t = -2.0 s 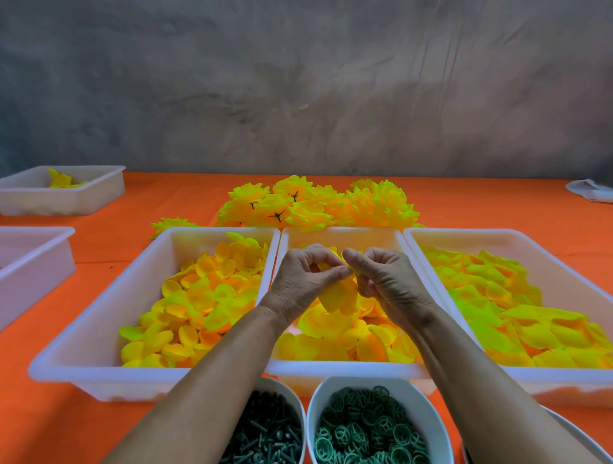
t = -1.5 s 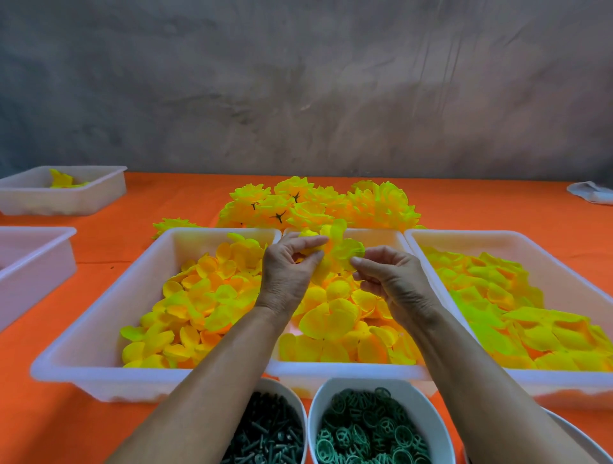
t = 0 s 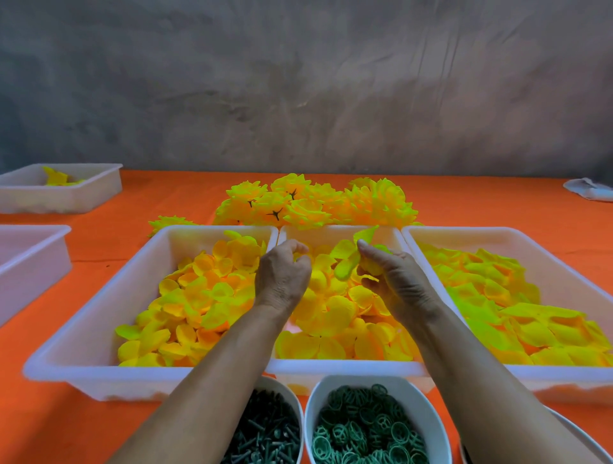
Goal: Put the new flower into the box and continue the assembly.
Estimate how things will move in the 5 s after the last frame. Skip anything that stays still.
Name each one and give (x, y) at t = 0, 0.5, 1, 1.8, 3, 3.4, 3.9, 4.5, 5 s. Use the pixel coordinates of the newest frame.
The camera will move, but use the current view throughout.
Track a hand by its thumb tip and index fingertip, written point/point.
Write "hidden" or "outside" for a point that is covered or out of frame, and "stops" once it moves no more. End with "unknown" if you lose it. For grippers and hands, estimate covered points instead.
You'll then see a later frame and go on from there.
yellow round-lobed petal piece: (352, 254) (349, 250) (348, 263) (336, 265) (356, 289) (360, 303) (343, 328) hidden hidden
left hand: (300, 255)/(305, 245) (307, 261)/(306, 233) (292, 250)/(297, 236) (297, 267)/(292, 244) (344, 289)/(342, 296) (339, 298)/(333, 307) (345, 293)/(320, 302) (424, 268)/(404, 267) (477, 273)/(462, 269)
right hand: (354, 243)/(354, 259) (351, 251)/(348, 248) (343, 258)/(352, 265) (331, 266)/(336, 270) (367, 297)/(379, 289) (389, 283)/(392, 296) (452, 273)/(455, 286) (498, 295)/(497, 284) (474, 310)/(471, 305)

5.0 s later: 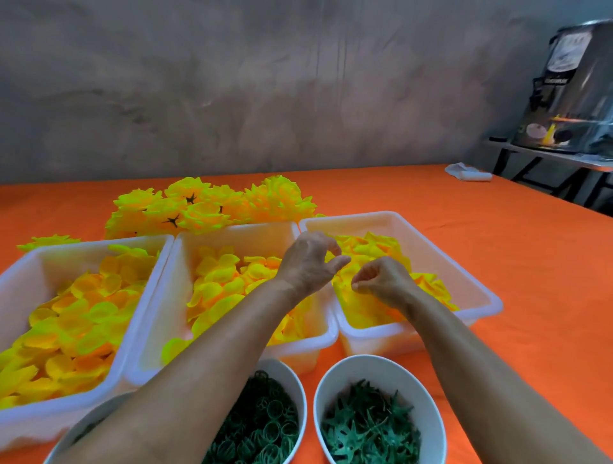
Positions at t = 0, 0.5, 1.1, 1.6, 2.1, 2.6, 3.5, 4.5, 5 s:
yellow fabric petal piece: hidden (351, 268) (328, 246) (344, 253) (357, 270) (368, 298) hidden hidden hidden
yellow fabric petal piece: hidden hidden hidden (361, 250) (373, 237) (405, 228) (416, 294) hidden hidden
yellow layered petal piece: hidden hidden hidden hidden hidden hidden hidden (350, 260) (339, 251)
left hand: (348, 255)/(339, 253) (345, 266)/(339, 268) (316, 230)/(320, 229) (339, 243)/(346, 240) (349, 254)/(352, 258) (362, 284)/(358, 284) (361, 285)/(355, 293) (338, 243)/(342, 244) (323, 230)/(333, 233)
right hand: (354, 287)/(353, 283) (376, 236)/(376, 247) (355, 272)/(367, 267) (375, 253)/(375, 260) (380, 239)/(386, 250) (415, 220)/(417, 233) (415, 273)/(398, 271) (361, 242)/(359, 234) (356, 231)/(345, 239)

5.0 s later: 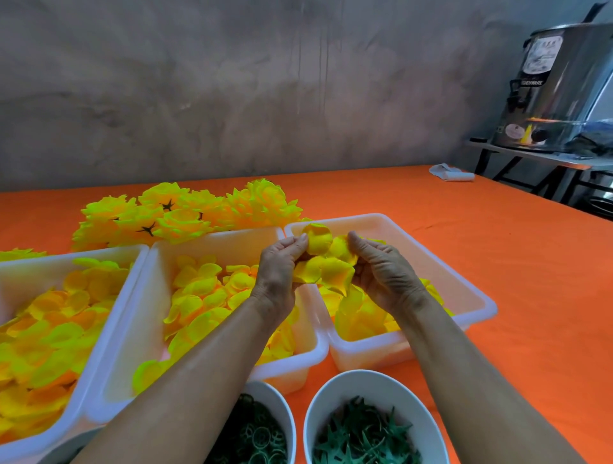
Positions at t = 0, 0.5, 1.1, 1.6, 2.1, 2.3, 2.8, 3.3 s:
yellow layered petal piece: (327, 257) (318, 256) (331, 274) (316, 253) (322, 254) (327, 252) (353, 247) (332, 245)
left hand: (310, 236)/(320, 238) (303, 226)/(310, 226) (323, 240)/(331, 247) (296, 224)/(304, 231) (299, 230)/(308, 236) (303, 232)/(312, 237) (327, 245)/(307, 226) (338, 252)/(325, 250)
right hand: (344, 235)/(333, 244) (335, 248)/(335, 254) (333, 250)/(321, 246) (331, 255)/(320, 250) (336, 251)/(322, 243) (341, 247)/(331, 244) (347, 236)/(352, 251) (341, 243)/(327, 243)

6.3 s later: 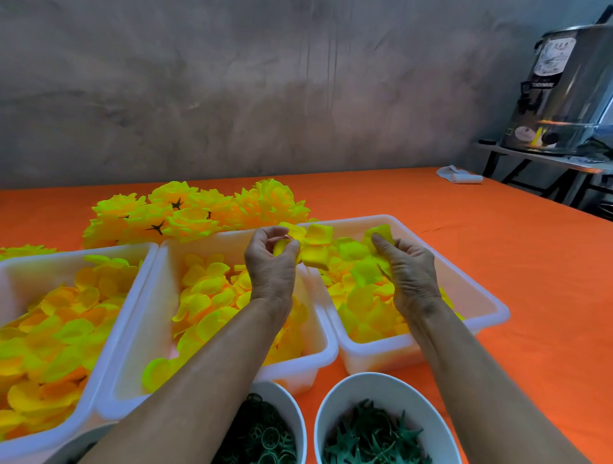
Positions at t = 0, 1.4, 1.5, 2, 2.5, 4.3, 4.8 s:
yellow layered petal piece: (306, 244) (342, 256) (342, 258) (345, 247) (333, 255) (357, 255) (349, 263)
left hand: (298, 241)/(291, 228) (341, 250)/(336, 242) (342, 250)/(336, 242) (333, 258)/(325, 243) (312, 261)/(317, 239) (354, 251)/(350, 254) (351, 266)/(345, 265)
right hand: (371, 238)/(372, 243) (341, 250)/(347, 258) (339, 252)/(348, 261) (350, 244)/(348, 250) (390, 244)/(388, 246) (361, 239)/(358, 242) (362, 261)/(358, 269)

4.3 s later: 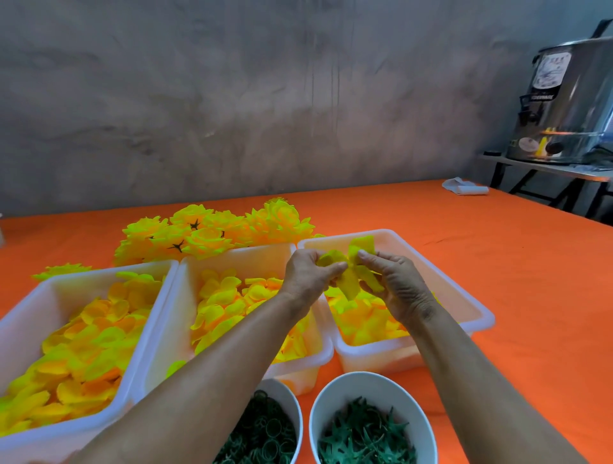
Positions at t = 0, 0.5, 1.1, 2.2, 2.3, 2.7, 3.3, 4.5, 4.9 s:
yellow layered petal piece: (351, 268) (344, 275) (340, 276) hidden hidden hidden hidden hidden hidden
small dark green plastic stem piece: hidden hidden hidden hidden hidden hidden hidden (96, 445) (112, 418)
left hand: (348, 265)/(344, 267) (345, 277)/(339, 277) (326, 270)/(321, 272) (206, 280)/(212, 304) (188, 302)/(187, 323) (129, 413)/(128, 414) (88, 426)/(89, 426) (87, 420)/(83, 425) (103, 433)/(88, 439)
right hand: (354, 253)/(352, 256) (355, 273)/(351, 280) (351, 277)/(350, 281) (339, 304)/(355, 265) (313, 301)/(320, 274) (160, 429)/(154, 432) (114, 461)/(105, 449) (109, 439)/(107, 443) (116, 410)/(114, 415)

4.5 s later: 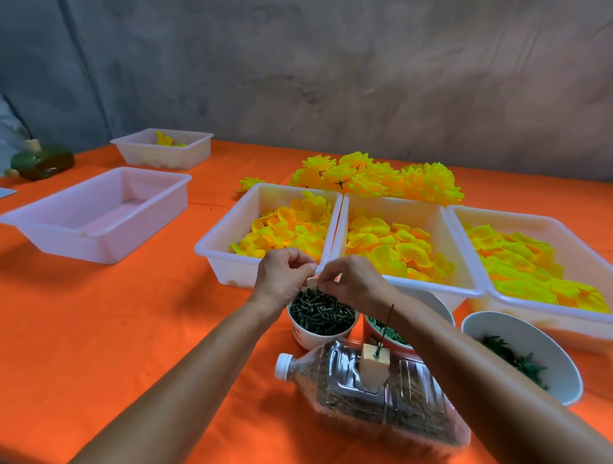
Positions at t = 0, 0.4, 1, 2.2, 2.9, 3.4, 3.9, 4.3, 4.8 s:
small dark green plastic stem piece: (314, 283) (344, 265) (372, 244) (412, 286) (397, 298) (395, 299) (383, 313) (377, 328) (379, 350)
left hand: (313, 267)/(317, 267) (341, 270)/(337, 269) (371, 241)/(373, 242) (401, 314)/(398, 315) (400, 313)/(397, 311) (401, 312)/(397, 307) (400, 317)/(393, 316) (364, 324)/(379, 320) (340, 311)/(356, 310)
right hand: (322, 283)/(318, 285) (346, 262)/(345, 264) (376, 249)/(370, 241) (409, 292)/(401, 289) (395, 304)/(391, 303) (399, 304)/(391, 304) (388, 319)/(381, 312) (377, 335)/(378, 340) (374, 344)/(375, 348)

